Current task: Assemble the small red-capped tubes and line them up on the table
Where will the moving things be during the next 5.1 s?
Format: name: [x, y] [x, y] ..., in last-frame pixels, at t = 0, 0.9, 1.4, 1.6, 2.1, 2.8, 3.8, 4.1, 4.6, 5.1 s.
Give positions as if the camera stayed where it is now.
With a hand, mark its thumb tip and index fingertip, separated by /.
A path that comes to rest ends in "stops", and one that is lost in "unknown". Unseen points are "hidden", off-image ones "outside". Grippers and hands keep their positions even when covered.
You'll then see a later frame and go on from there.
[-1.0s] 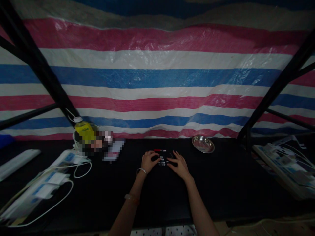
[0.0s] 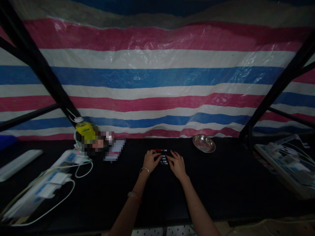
left hand: [161, 156]/[162, 154] [160, 155]/[159, 153] [160, 156]/[160, 151] [158, 155]/[158, 152] [158, 156]/[158, 154] [153, 153]/[154, 153] [149, 148]/[151, 149] [147, 148]/[150, 149] [152, 150]/[152, 147] [152, 150]/[152, 150]
right hand: [170, 160]/[166, 156] [172, 159]/[168, 155] [172, 160]/[166, 154] [172, 161]/[167, 155] [173, 161]/[168, 154] [173, 157]/[170, 153] [166, 150]/[164, 150] [162, 154]/[161, 154] [159, 155]/[159, 154] [179, 151]/[176, 149]

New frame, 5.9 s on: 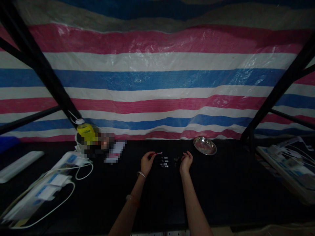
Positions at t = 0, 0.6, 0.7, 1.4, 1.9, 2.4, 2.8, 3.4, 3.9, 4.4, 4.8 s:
clear cap with red clip: [183, 157] [179, 153] [180, 152] [176, 155] hidden hidden hidden hidden hidden hidden [180, 157]
left hand: [155, 154]/[155, 153] [155, 154]/[155, 153] [155, 154]/[155, 153] [156, 155]/[157, 153] [162, 158]/[159, 155] [164, 164]/[161, 155] [157, 154]/[155, 152] [154, 152]/[154, 152] [152, 151]/[153, 153] [148, 153]/[149, 150] [148, 153]/[147, 148]
right hand: [187, 154]/[187, 151] [180, 150]/[181, 148] [180, 150]/[182, 148] [175, 155]/[174, 153] [175, 156]/[174, 154] [179, 153]/[181, 151] [174, 159]/[183, 154] [174, 160]/[180, 154] [176, 159]/[180, 154] [181, 161]/[180, 155] [187, 160]/[185, 155]

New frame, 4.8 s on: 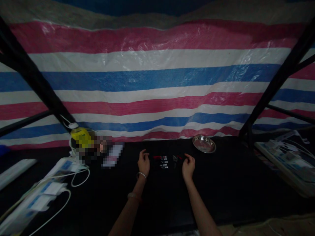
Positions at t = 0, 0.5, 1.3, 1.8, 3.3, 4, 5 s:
clear cap with black clip: hidden hidden hidden [177, 160] [179, 159] [177, 160] [172, 156]
left hand: [147, 155]/[146, 150] [147, 154]/[145, 150] [179, 166]/[183, 162] [177, 166]/[180, 159] [176, 162]/[179, 160] [173, 168]/[173, 162] [163, 167]/[163, 166]
right hand: [187, 160]/[185, 155] [185, 159]/[185, 155] [182, 156]/[183, 155] [181, 161]/[181, 160] [181, 157]/[179, 155] [179, 158]/[180, 153] [173, 158]/[176, 154]

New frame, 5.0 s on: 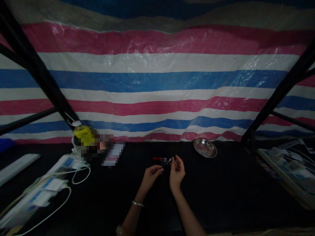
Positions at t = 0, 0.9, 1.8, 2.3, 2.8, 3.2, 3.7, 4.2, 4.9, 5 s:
black pen-like tube: [163, 165] [160, 167] [159, 165] [158, 164] [159, 164] [155, 167] [157, 169] [158, 166] [159, 169] [159, 169]
clear cap with black clip: [173, 158] [171, 158] [168, 160] [164, 160] [169, 160] [163, 168] [164, 169] [165, 167] [165, 170] [165, 170]
left hand: [163, 169]/[163, 168] [161, 166]/[161, 165] [158, 164]/[159, 164] [157, 163]/[158, 163] [156, 163]/[157, 163] [149, 167]/[149, 166] [151, 169]/[153, 168] [152, 167]/[154, 165] [150, 165]/[151, 163] [151, 164]/[151, 163]
right hand: [174, 161]/[177, 156] [174, 158]/[176, 154] [169, 161]/[171, 154] [164, 163]/[167, 156] [169, 160]/[171, 158] [164, 168]/[162, 166] [164, 170]/[161, 169] [166, 169]/[163, 167] [177, 165]/[175, 162] [184, 165]/[182, 161]

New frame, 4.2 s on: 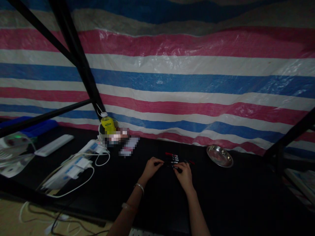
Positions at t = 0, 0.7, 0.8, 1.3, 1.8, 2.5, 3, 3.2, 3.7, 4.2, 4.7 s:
left hand: [163, 164]/[165, 163] [161, 162]/[162, 160] [162, 161]/[162, 160] [186, 170]/[190, 165] [185, 169]/[188, 167] [181, 167]/[186, 162] [182, 166]/[184, 166] [182, 166]/[184, 165] [182, 166]/[184, 167] [179, 164]/[181, 164] [181, 165]/[182, 163]
right hand: [176, 168]/[173, 166] [187, 167]/[186, 164] [195, 168]/[193, 164] [192, 171]/[194, 170] [192, 169]/[190, 169] [193, 170]/[191, 170] [192, 172]/[193, 173] [190, 169]/[189, 167] [188, 165]/[187, 166] [187, 161]/[185, 162] [186, 162]/[186, 162]

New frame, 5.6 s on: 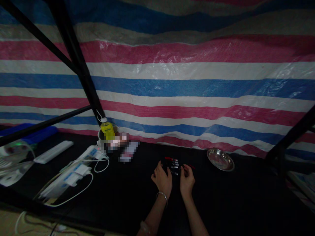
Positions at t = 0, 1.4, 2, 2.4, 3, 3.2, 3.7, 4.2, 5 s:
black pen-like tube: [172, 169] [174, 167] [175, 167] [176, 167] [175, 164] [173, 163] [169, 166] [169, 168] [171, 169]
clear cap with black clip: [183, 167] [183, 165] [186, 166] [185, 166] [183, 165] [181, 165] [176, 169] stops
left hand: [166, 169]/[161, 162] [171, 169]/[173, 165] [173, 168]/[174, 165] [175, 170]/[175, 163] [170, 164]/[171, 163] [166, 162]/[168, 162] [162, 163]/[164, 163] [162, 165]/[164, 164] [168, 163]/[170, 160]
right hand: [182, 167]/[183, 165] [185, 167]/[185, 164] [188, 168]/[191, 165] [188, 166]/[189, 164] [185, 166]/[186, 164] [182, 166]/[182, 165] [177, 169]/[177, 168] [178, 170]/[177, 169] [194, 181]/[192, 180]

